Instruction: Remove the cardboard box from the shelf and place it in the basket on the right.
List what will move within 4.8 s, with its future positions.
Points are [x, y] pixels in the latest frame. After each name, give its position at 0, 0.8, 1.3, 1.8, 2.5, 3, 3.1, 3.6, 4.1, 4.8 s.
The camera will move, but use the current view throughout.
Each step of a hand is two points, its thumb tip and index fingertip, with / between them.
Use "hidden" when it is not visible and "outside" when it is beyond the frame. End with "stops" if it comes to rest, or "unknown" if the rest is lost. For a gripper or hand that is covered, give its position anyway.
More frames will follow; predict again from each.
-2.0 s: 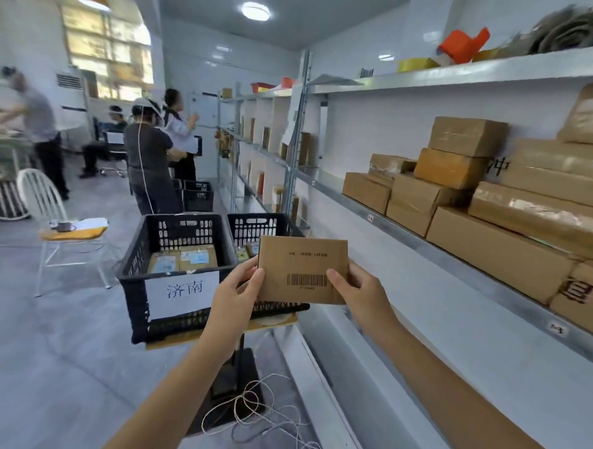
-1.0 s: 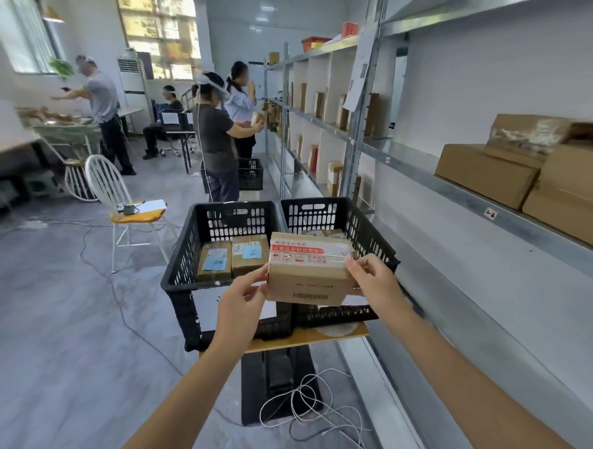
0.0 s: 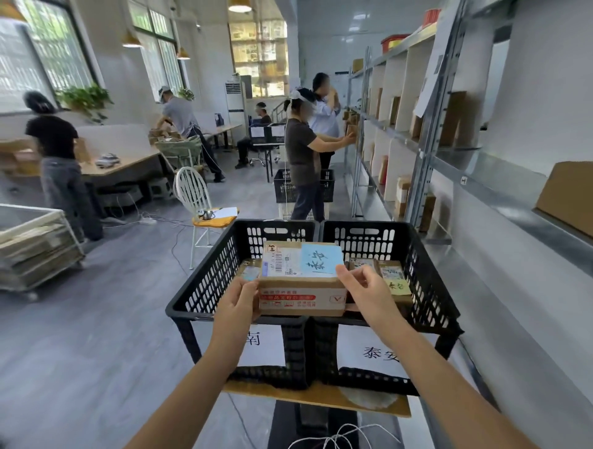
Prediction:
cardboard box with blue note and red-printed tape: [302, 276] [335, 252] [356, 223] [356, 248] [349, 281] [352, 289] [351, 289] [344, 291] stops
left hand: [252, 282]/[264, 294] [299, 253]/[290, 266] [321, 227]/[323, 233] [336, 240]/[336, 236] [340, 242]/[337, 239] [346, 242]/[343, 238] [348, 242]/[344, 238] [346, 241]/[341, 236] [344, 242]/[342, 234] [363, 236]/[362, 220]
right hand: [339, 265]/[344, 281] [365, 248]/[366, 262] [379, 223]/[372, 236] [377, 252]/[375, 262] [364, 285]/[361, 294] [365, 292]/[362, 304] [366, 294]/[362, 303] [356, 294]/[354, 306] [372, 260]/[374, 260] [392, 233]/[398, 226]

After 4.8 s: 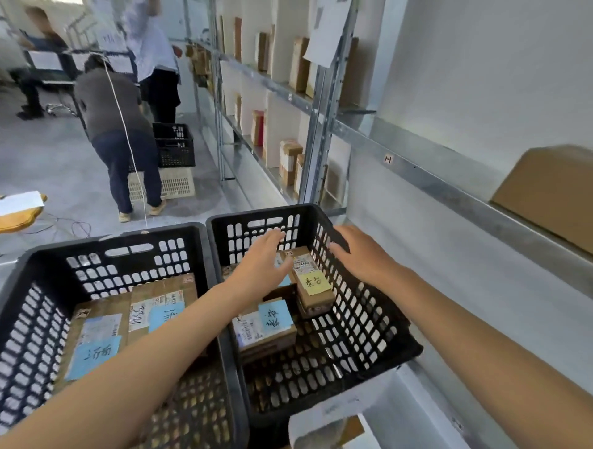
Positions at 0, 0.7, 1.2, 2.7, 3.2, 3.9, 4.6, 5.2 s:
left hand: [294, 257]/[284, 228] outside/[563, 375] unknown
right hand: [329, 243]/[330, 228] outside unknown

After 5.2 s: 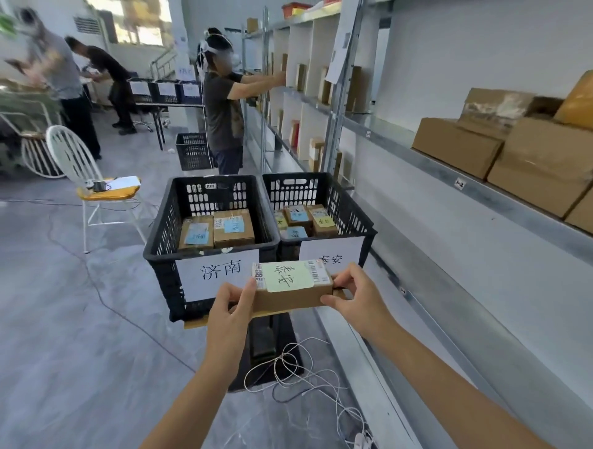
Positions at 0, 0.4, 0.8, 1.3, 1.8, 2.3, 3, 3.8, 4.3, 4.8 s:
small cardboard box with green note: [292, 283] [286, 240] [305, 189] [339, 192] [326, 203] [323, 219] [320, 229] [328, 244] stops
left hand: [250, 280]/[250, 301] [257, 250]/[250, 264] [282, 199]/[276, 206] [292, 200]/[300, 202] [293, 192]/[299, 195] [297, 187]/[301, 191] [295, 192]/[299, 195] [304, 198]/[308, 203] [304, 198]/[307, 203] [310, 206]/[310, 211]
right hand: [322, 300]/[337, 288] [313, 238]/[320, 242] [305, 197]/[311, 198] [342, 197]/[340, 196] [329, 207]/[329, 204] [327, 219]/[326, 216] [324, 228]/[321, 223] [335, 240]/[333, 240] [317, 250]/[333, 234] [324, 239]/[330, 235]

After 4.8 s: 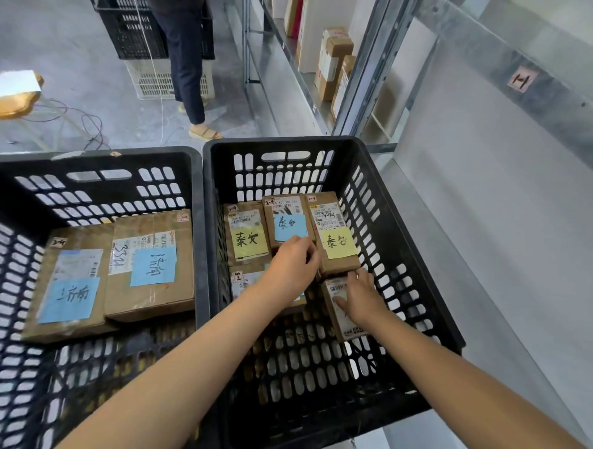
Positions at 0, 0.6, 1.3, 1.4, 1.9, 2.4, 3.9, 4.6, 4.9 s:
small cardboard box with green note: [344, 308] [360, 336] stops
left hand: [316, 250]/[314, 256] [347, 262]/[344, 231] outside unknown
right hand: [334, 294]/[346, 279] [382, 264]/[386, 236] outside unknown

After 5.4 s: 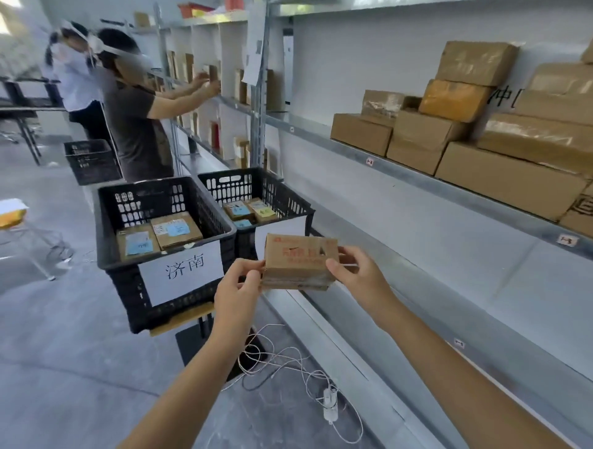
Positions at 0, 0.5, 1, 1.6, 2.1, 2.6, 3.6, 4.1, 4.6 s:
cardboard box with pink note: [299, 262] [256, 255] [261, 213] [291, 180] [281, 171] [256, 198] [242, 227] stops
left hand: [254, 274]/[269, 269] [218, 253]/[230, 259] [235, 216]/[231, 216] [263, 187]/[262, 186] [254, 187]/[246, 178] [238, 190]/[231, 182] [236, 194]/[228, 188] [238, 196]/[232, 187] [240, 198]/[236, 187]
right hand: [327, 261]/[329, 249] [273, 279]/[284, 245] [280, 213]/[281, 212] [298, 182]/[293, 191] [288, 173]/[285, 182] [265, 207]/[264, 211] [256, 240]/[255, 245] [254, 238]/[256, 240] [262, 202]/[260, 203]

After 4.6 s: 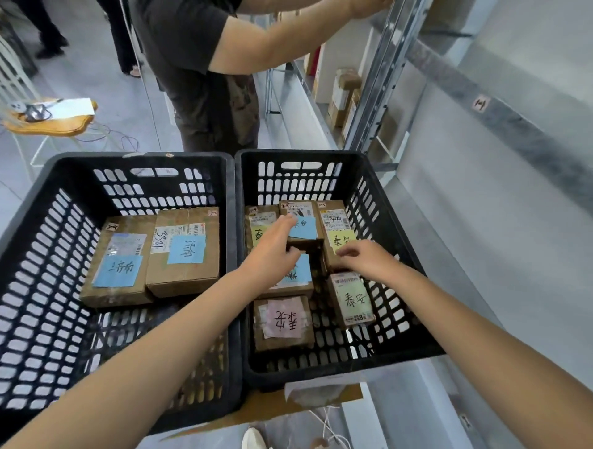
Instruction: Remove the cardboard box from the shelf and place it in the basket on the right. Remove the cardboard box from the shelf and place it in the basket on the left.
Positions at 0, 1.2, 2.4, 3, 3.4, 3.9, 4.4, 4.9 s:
left hand: [293, 249]/[295, 217] outside unknown
right hand: [338, 259]/[335, 253] outside unknown

